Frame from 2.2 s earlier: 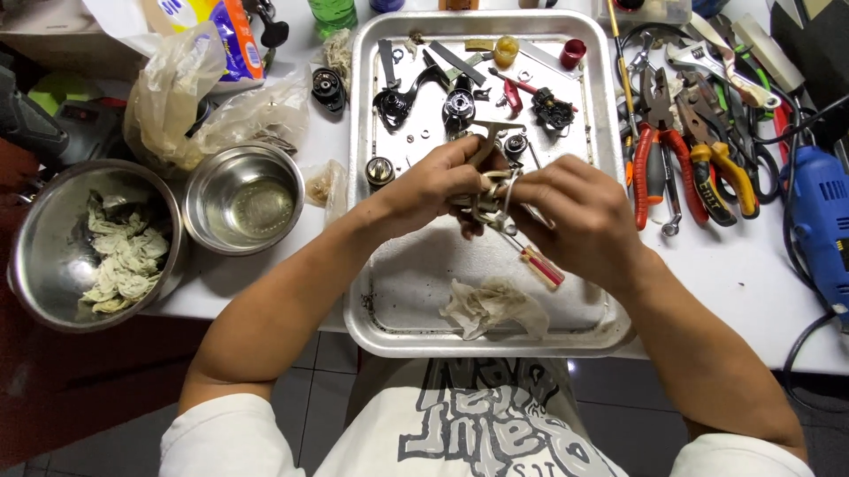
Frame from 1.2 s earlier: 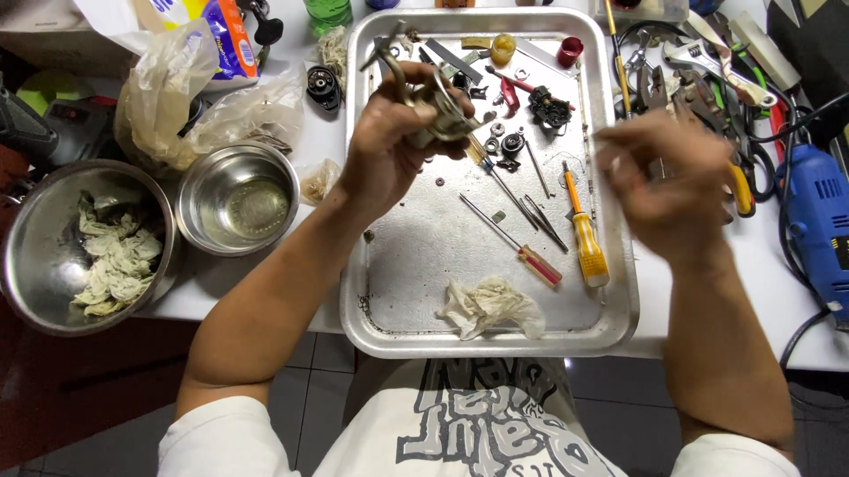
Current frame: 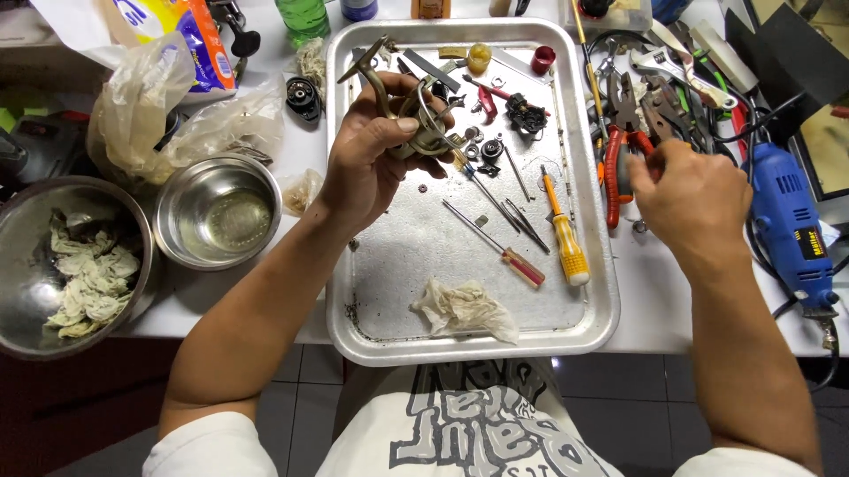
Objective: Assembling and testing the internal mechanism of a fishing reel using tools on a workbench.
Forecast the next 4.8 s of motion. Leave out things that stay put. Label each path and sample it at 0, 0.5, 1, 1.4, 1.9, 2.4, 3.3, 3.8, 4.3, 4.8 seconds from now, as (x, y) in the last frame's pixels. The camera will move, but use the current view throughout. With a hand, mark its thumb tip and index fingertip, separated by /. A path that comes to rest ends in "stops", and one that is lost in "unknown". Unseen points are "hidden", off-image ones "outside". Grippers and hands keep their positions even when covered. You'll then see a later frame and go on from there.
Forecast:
metallic fishing reel body: (418, 122) (419, 124) (422, 124) (427, 127) (427, 130) (436, 137) (443, 162) (437, 179) (435, 192) (433, 199)
red-handled combination pliers: (626, 129) (639, 120) (664, 118) (659, 122) (648, 123) stops
silver offset ring wrench: (639, 182) (639, 182) (639, 182) (639, 182) (635, 183) (655, 144) (726, 33) (538, 211) (508, 221) (503, 228)
left hand: (412, 127)/(415, 94) (415, 130)/(420, 97) (417, 131)/(423, 98) (419, 133)/(424, 99) (421, 133)/(428, 99) (425, 140)/(434, 106) (435, 165)/(446, 126) (435, 157)/(451, 145) (446, 138)/(456, 161) (456, 147)/(457, 173)
right hand: (628, 154)/(655, 171) (626, 149)/(660, 156) (682, 134)/(688, 149) (664, 132)/(674, 138) (622, 229)/(646, 217) (669, 176)/(671, 153) (722, 15)/(692, 41) (529, 218)/(521, 217) (499, 220)/(483, 226) (489, 227)/(473, 233)

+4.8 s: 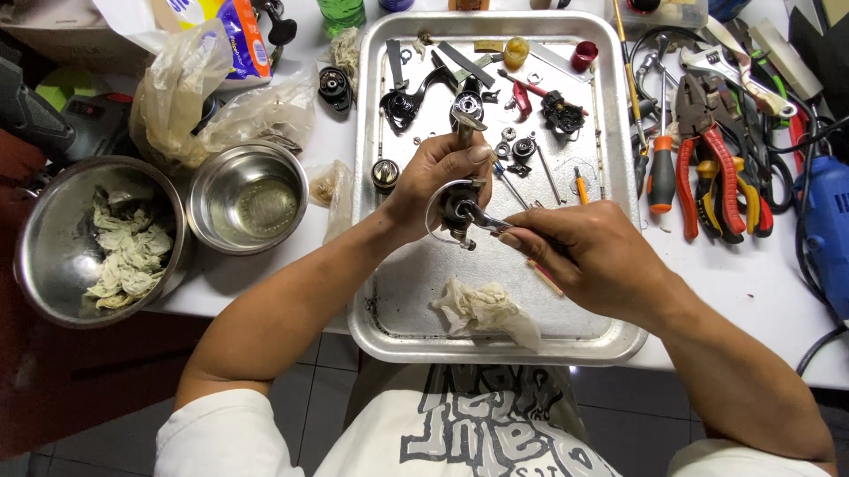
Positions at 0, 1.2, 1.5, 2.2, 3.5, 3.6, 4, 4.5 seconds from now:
metallic fishing reel body: (459, 199) (465, 196) (465, 194) (472, 228) (472, 223) (468, 245) (473, 219) (466, 198)
silver offset ring wrench: (531, 236) (541, 231) (532, 236) (562, 239) (558, 243) (559, 247) (560, 243) (538, 238)
left hand: (486, 146)/(486, 173) (489, 144)/(490, 167) (478, 135)/(482, 166) (517, 197)/(493, 217) (510, 191)/(496, 208) (522, 218)/(497, 239) (505, 178)/(490, 202) (479, 147)/(482, 174)
right hand: (515, 232)/(498, 236) (525, 228)/(519, 244) (511, 234)/(510, 262) (520, 247)/(519, 249) (520, 250)/(523, 256) (520, 263)/(524, 261) (524, 255)/(524, 252) (509, 242)/(511, 264)

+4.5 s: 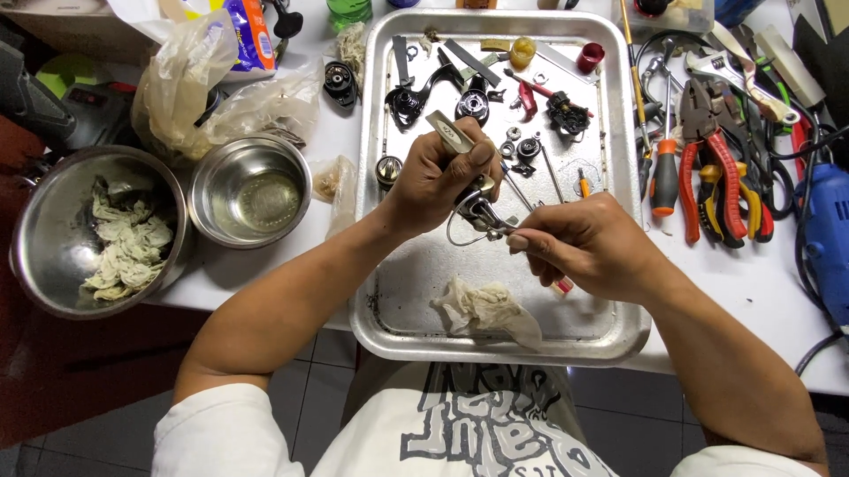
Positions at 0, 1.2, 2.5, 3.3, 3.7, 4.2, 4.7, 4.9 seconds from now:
metallic fishing reel body: (474, 196) (473, 257) (475, 226) (465, 197) (464, 201) (468, 202) (475, 149) (499, 153)
silver offset ring wrench: (544, 238) (573, 253) (563, 247) (580, 239) (567, 250) (566, 241) (619, 194) (635, 211)
left hand: (489, 145)/(490, 173) (527, 234)/(498, 244) (517, 191)/(501, 214) (506, 157)/(478, 172) (509, 147)/(489, 183) (508, 149)/(492, 183) (470, 121)/(482, 118) (496, 144)/(504, 132)
right hand: (515, 242)/(516, 263) (527, 271)/(532, 269) (523, 254)/(528, 265) (557, 248)/(548, 253) (532, 257)/(532, 266) (537, 240)/(533, 250) (589, 159)/(593, 168) (608, 164)/(627, 168)

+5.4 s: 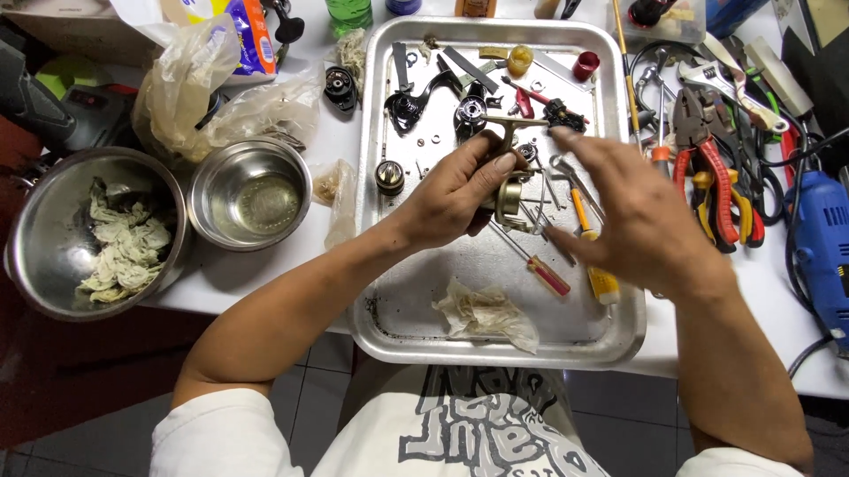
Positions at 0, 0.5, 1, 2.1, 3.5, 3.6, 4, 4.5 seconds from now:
metallic fishing reel body: (505, 186) (532, 188) (520, 185) (534, 195) (509, 179) (509, 175) (513, 179) (513, 184)
left hand: (508, 164)/(531, 158) (522, 191)/(531, 172) (508, 176)/(527, 161) (524, 197)/(540, 183) (497, 145)/(518, 126) (508, 162)/(529, 139) (498, 162)/(521, 136) (503, 167)/(530, 144)
right hand: (547, 236)/(554, 128) (534, 213)/(538, 210) (526, 239)/(544, 162) (562, 183)/(568, 181) (550, 248)/(530, 252) (561, 243)/(528, 218) (554, 254)/(522, 244) (557, 241)/(526, 177)

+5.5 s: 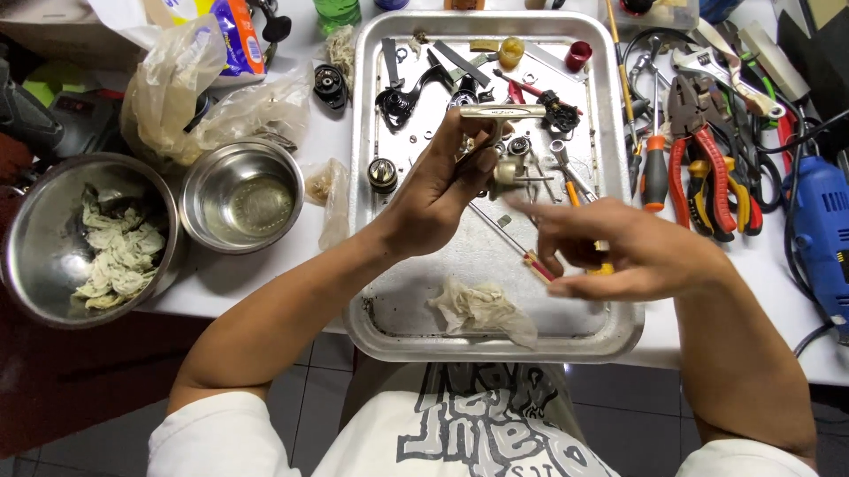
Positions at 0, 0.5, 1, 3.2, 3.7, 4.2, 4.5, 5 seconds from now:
metallic fishing reel body: (501, 166) (457, 97) (408, 40) hidden hidden hidden (356, 48) (377, 76)
left hand: (490, 154)/(505, 138) (464, 128)/(448, 101) (370, 72)/(366, 41) unknown
right hand: (552, 290)/(508, 206) (593, 129)/(580, 152) (582, 138)/(578, 133) (354, 261)/(335, 237) (444, 203)/(424, 169) (704, 75)/(691, 60) (743, 70)/(719, 78) (656, 133)/(659, 139)

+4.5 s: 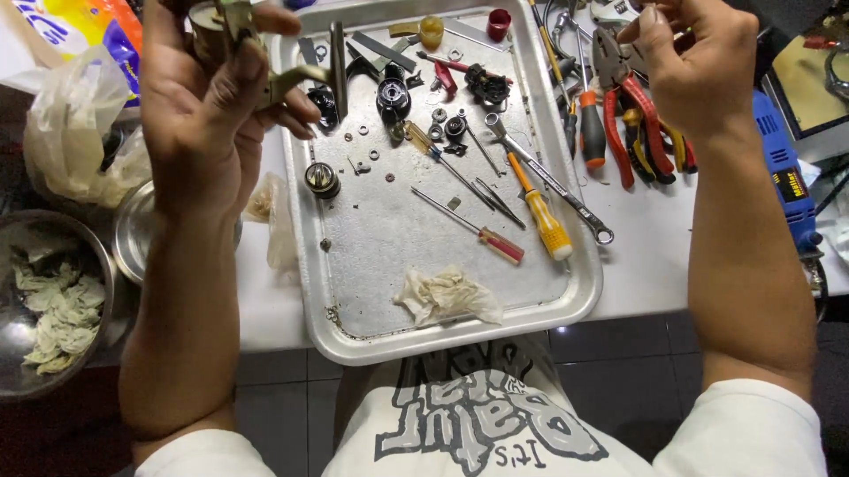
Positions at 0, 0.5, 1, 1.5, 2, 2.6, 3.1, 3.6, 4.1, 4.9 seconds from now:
metallic fishing reel body: (241, 56) (279, 80) (311, 86) (321, 96) (343, 119) (320, 153) (358, 167) (364, 160) (348, 160) (349, 162)
reel crank handle with black knob: hidden hidden hidden hidden (575, 6) (424, 166) (399, 180) (412, 185) (425, 176) (413, 213)
left hand: (250, 49)/(227, 1) (291, 89)/(270, 30) (327, 97)/(309, 51) (339, 107)/(312, 69) (342, 112)/(320, 97) (319, 123)/(376, 91) (354, 136)/(397, 101) (393, 163)/(395, 99) (382, 169)/(382, 112) (378, 174)/(380, 122)
right hand: (650, 13)/(630, 25) (583, 90)/(589, 94) (549, 146)/(576, 141) (565, 46)/(584, 50) (576, 23)/(584, 27) (433, 173)/(430, 166) (399, 188)/(385, 172) (401, 215)/(404, 182) (447, 201)/(441, 163) (430, 247)/(446, 247)

